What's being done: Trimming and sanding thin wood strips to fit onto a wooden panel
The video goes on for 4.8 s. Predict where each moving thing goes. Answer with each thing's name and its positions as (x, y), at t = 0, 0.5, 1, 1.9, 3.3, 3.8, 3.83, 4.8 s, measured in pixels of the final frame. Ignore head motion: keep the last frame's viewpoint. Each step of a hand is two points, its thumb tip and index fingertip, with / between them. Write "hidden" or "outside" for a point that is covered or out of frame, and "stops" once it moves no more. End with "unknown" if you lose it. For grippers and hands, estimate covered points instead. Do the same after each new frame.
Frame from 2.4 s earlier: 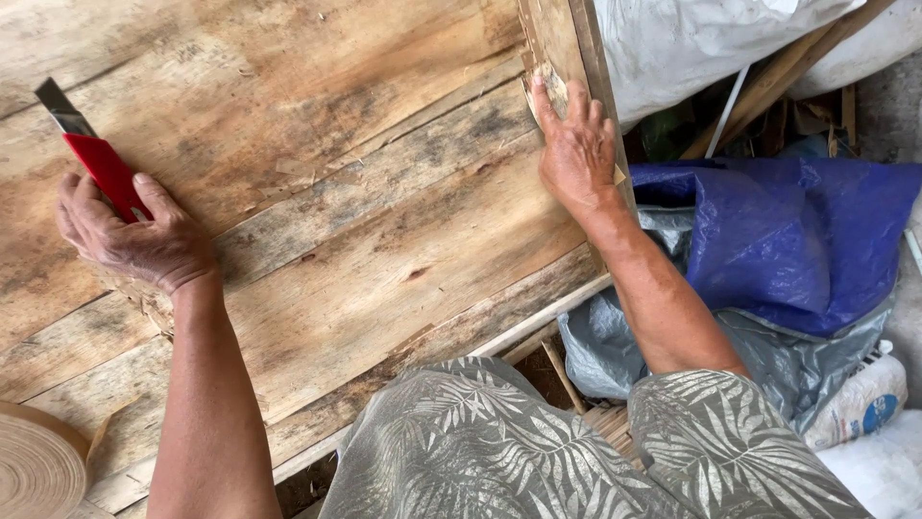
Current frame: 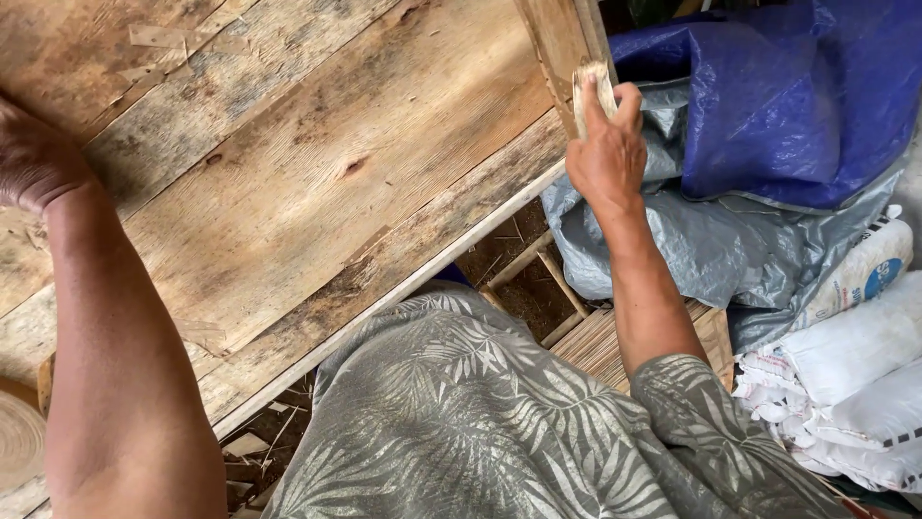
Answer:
small flat stained wood piece: (594, 89) (573, 131) (481, 172) (382, 231) (243, 28) (181, 51) (173, 54) (203, 61)
right hand: (586, 141)/(589, 75) (557, 176)/(572, 115) (488, 201)/(456, 150) (407, 237)/(376, 238) (299, 52)/(219, 24) (253, 85)/(157, 46) (242, 83)/(148, 50) (284, 97)/(179, 68)

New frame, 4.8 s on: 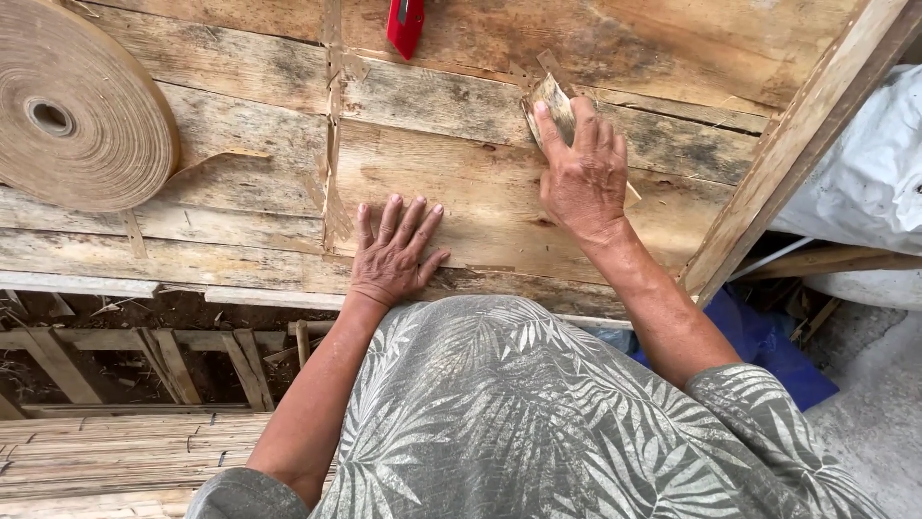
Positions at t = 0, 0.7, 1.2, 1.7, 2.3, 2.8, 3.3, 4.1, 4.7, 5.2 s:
small flat stained wood piece: (552, 112) (537, 84) (594, 129) (375, 83) (363, 85) (382, 102) (363, 85) (414, 169) (342, 216) (355, 233)
left hand: (449, 255)/(441, 210) (450, 256)/(442, 209) (452, 261)/(433, 206) (447, 261)/(418, 202) (429, 273)/(411, 227) (165, 252)/(94, 238) (170, 245)/(107, 226) (196, 243)/(140, 222) (199, 238)/(145, 221) (199, 232)/(145, 214)
right hand: (563, 169)/(543, 107) (545, 116)/(529, 69) (572, 159)/(581, 114) (367, 121)/(357, 67) (365, 119)/(347, 74) (375, 139)/(369, 97) (361, 125)/(347, 82) (397, 196)/(406, 155) (325, 247)/(334, 211) (341, 251)/(351, 214)

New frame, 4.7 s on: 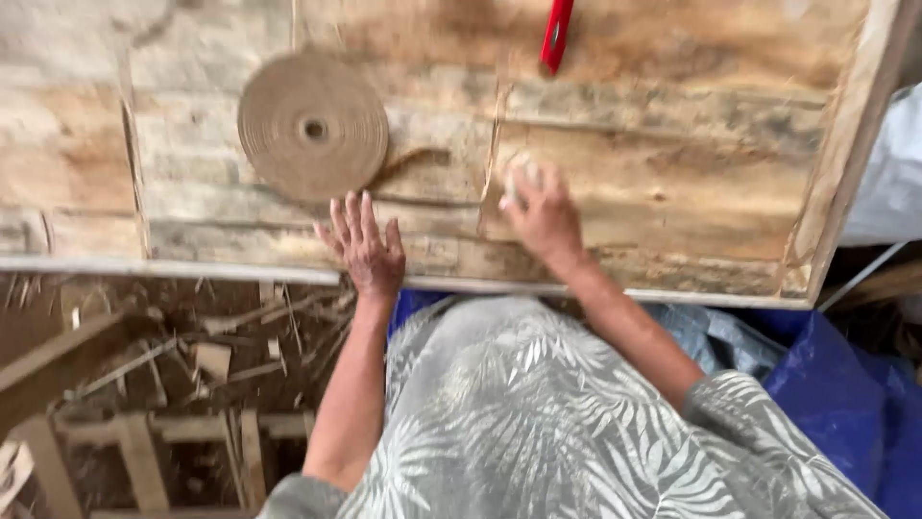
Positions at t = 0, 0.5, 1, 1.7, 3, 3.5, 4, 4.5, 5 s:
small flat stained wood piece: (521, 176) (532, 188) (486, 197) (488, 238) (426, 192) (380, 166) (381, 188) (363, 161) outside
roll of brown paper tape: (313, 127) (313, 127) (313, 127) (313, 127) (313, 127) (316, 124) (317, 103) (312, 86) (312, 86)
left hand: (394, 219)/(369, 196) (392, 217)/(366, 193) (327, 199)/(291, 166) (283, 205)/(238, 180) (258, 160)/(209, 133) (244, 111)/(235, 106) (234, 98)/(232, 64) (163, 28)/outside (186, 38)/outside
right hand: (505, 205)/(513, 174) (519, 207)/(528, 174) (465, 218)/(474, 186) (469, 254)/(473, 227) (398, 185)/(426, 154) (351, 162)/(391, 133) (356, 148)/(401, 141) (327, 129)/(374, 113) outside

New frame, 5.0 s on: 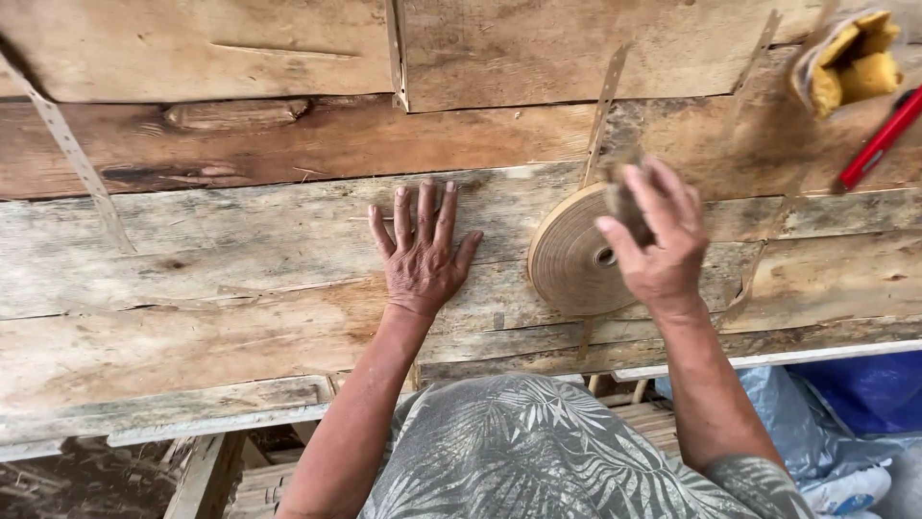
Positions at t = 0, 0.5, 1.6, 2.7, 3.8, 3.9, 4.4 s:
red utility knife: (885, 137) (885, 137) (906, 107) (578, 196) (562, 184) (563, 184) (576, 186)
small flat stained wood piece: (628, 202) (580, 212) (723, 196) stops
left hand: (482, 233)/(455, 186) (478, 231)/(454, 185) (497, 210)/(475, 165) (507, 214)/(499, 180) (508, 213)/(492, 187) stops
right hand: (599, 219)/(628, 172) (523, 215)/(503, 189) (873, 145)/(916, 113) (594, 210)/(584, 166) (583, 185)/(566, 155) (584, 185)/(567, 154) (596, 187)/(581, 156)

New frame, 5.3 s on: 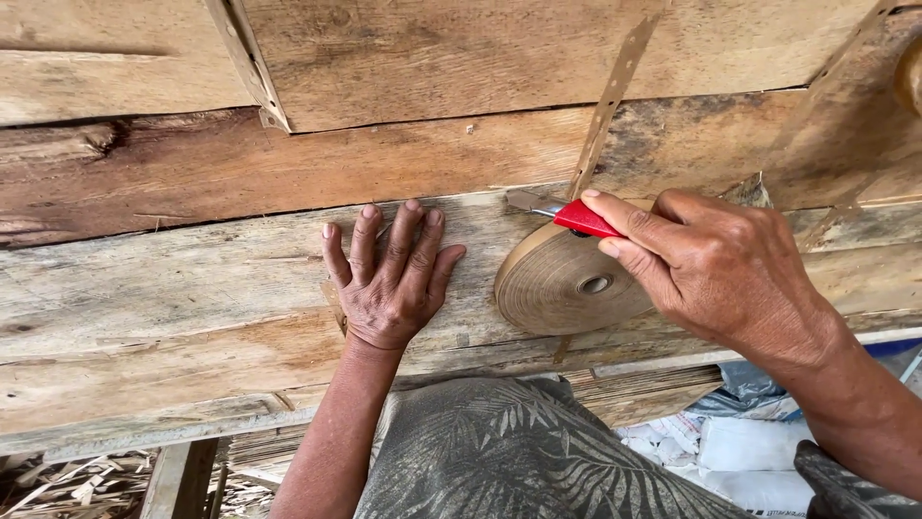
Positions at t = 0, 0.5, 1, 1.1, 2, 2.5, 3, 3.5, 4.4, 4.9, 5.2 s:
red utility knife: (579, 218) (617, 215) (612, 221) (613, 217) (638, 227) (513, 207) (505, 195) (701, 68) (660, 282) (634, 232) (603, 238)
thin pale wood sliver: hidden hidden hidden hidden (514, 186) (548, 167) (587, 145) (633, 118) (614, 222) (598, 217) (621, 231)
thin wood splinter: (284, 257) (284, 257) (284, 257) (284, 257) (284, 257) (284, 257) (284, 257) (284, 257) (284, 257) (284, 257) (371, 240)
left hand: (462, 246)/(437, 216) (461, 244)/(437, 213) (460, 244)/(436, 213) (461, 243)/(437, 212) (459, 241)/(435, 210) (456, 239)/(440, 211) (457, 243)/(441, 214) (458, 243)/(440, 210) (456, 249)/(431, 206) (437, 268)/(410, 233) (344, 270)/(283, 247)
right hand: (608, 239)/(594, 187) (644, 235)/(631, 184) (635, 239)/(628, 190) (634, 242)/(628, 192) (653, 263)/(660, 197) (552, 198)/(539, 183) (543, 185)/(547, 187) (633, 126)/(645, 117) (631, 318)/(634, 298) (601, 240)/(624, 241) (593, 247)/(608, 248)

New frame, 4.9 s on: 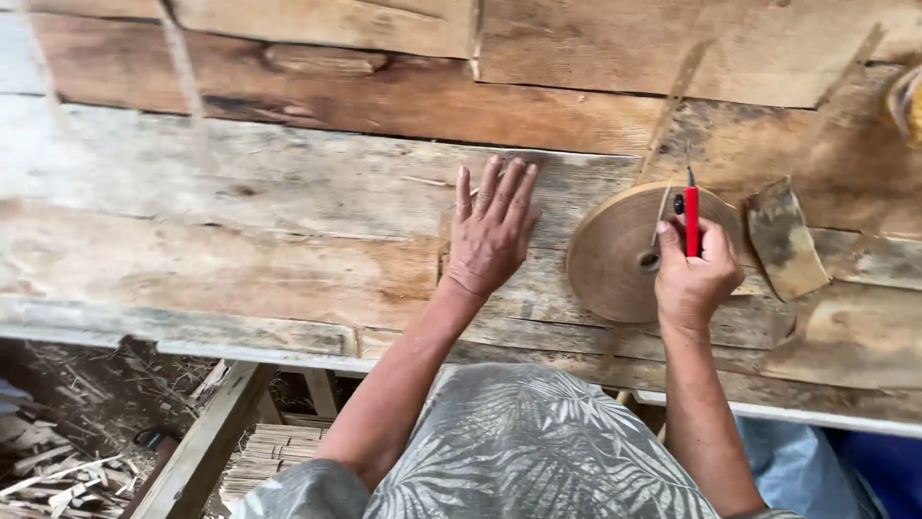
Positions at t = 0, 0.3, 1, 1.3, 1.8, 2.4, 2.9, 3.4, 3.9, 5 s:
red utility knife: (690, 213) (665, 214) (687, 276) (676, 432) (594, 321) (757, 342) (758, 267) (801, 226) (798, 220) (683, 208)
roll of brown paper tape: (645, 257) (645, 257) (645, 257) (645, 257) (645, 257) (645, 257) (659, 260) (633, 234) (604, 234) (649, 280)
thin pale wood sliver: (660, 213) (677, 230) (718, 267) (718, 267) (718, 267) (718, 267) (718, 267) (698, 224) (640, 200) (595, 282)
thin wood splinter: (429, 182) (493, 184) hidden hidden hidden hidden hidden hidden hidden hidden
left hand: (539, 205)/(532, 164) (471, 196)/(446, 158) (466, 210)/(463, 208) (371, 377)/(374, 385) (416, 249)/(411, 230) (452, 237)/(452, 243) (612, 277)/(593, 224) (590, 236)/(571, 191) (565, 204)/(569, 206) (529, 248)/(534, 233)
right hand: (662, 222)/(681, 220) (655, 225)/(668, 220) (667, 293)/(674, 296) (656, 445)/(662, 433) (579, 326)/(588, 324) (726, 331)/(734, 329) (732, 278)/(744, 277) (756, 248)/(766, 239) (753, 230)/(765, 222) (673, 255)/(679, 243)

